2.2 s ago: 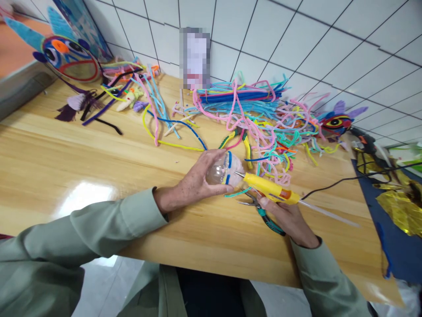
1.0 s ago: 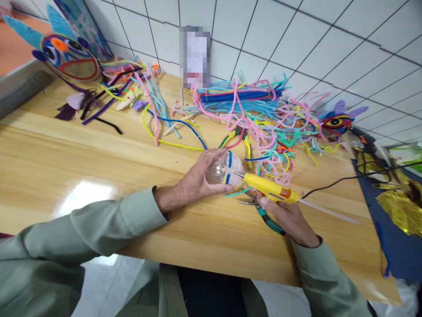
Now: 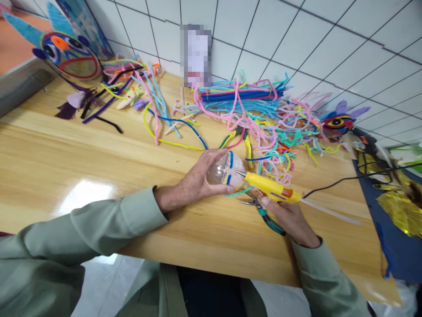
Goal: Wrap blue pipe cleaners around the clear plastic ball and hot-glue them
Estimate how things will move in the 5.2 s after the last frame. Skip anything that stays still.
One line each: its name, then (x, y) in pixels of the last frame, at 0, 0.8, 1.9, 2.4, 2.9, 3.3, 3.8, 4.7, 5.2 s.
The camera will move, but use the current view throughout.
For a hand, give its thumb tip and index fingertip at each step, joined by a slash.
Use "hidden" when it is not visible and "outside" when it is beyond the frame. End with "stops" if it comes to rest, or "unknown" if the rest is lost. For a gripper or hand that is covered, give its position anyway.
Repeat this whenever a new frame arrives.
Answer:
left hand: (233, 193)/(231, 153) (232, 193)/(231, 152) (232, 193)/(231, 153) (232, 193)/(232, 152) (233, 194)/(231, 152) (232, 194)/(231, 152) (233, 193)/(231, 152) (229, 181)/(232, 154) (228, 181)/(231, 154)

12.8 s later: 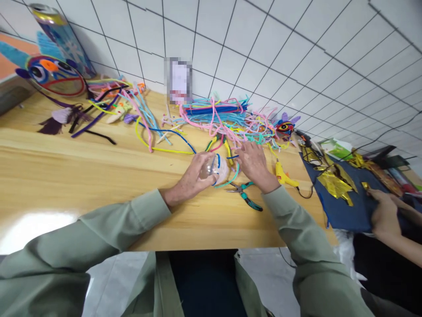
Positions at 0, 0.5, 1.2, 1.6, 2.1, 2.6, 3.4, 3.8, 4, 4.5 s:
short blue pipe cleaner: (233, 158) (237, 158) (269, 154) (271, 152) (242, 158) (238, 168) (229, 165) (228, 163) stops
right hand: (238, 155)/(234, 153) (238, 158)/(235, 154) (259, 149)/(258, 151) (260, 152)/(263, 147) (243, 163)/(243, 160) (240, 167)/(239, 167) (226, 161)/(229, 156) (223, 165)/(227, 152) (224, 166)/(225, 155) (225, 170)/(223, 165)

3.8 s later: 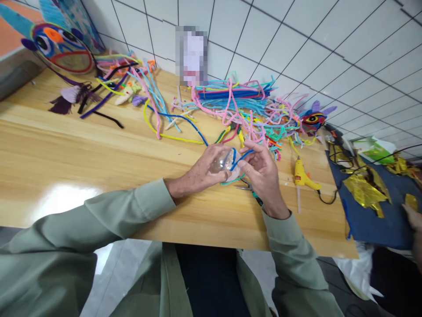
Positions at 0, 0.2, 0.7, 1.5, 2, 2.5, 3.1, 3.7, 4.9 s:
right hand: (235, 160)/(241, 145) (237, 161)/(238, 148) (238, 165)/(236, 160) (237, 165)/(235, 162) (237, 165)/(237, 164) (237, 166)/(235, 165) (282, 164)/(277, 171) (251, 193)/(253, 178) (238, 173)/(231, 172)

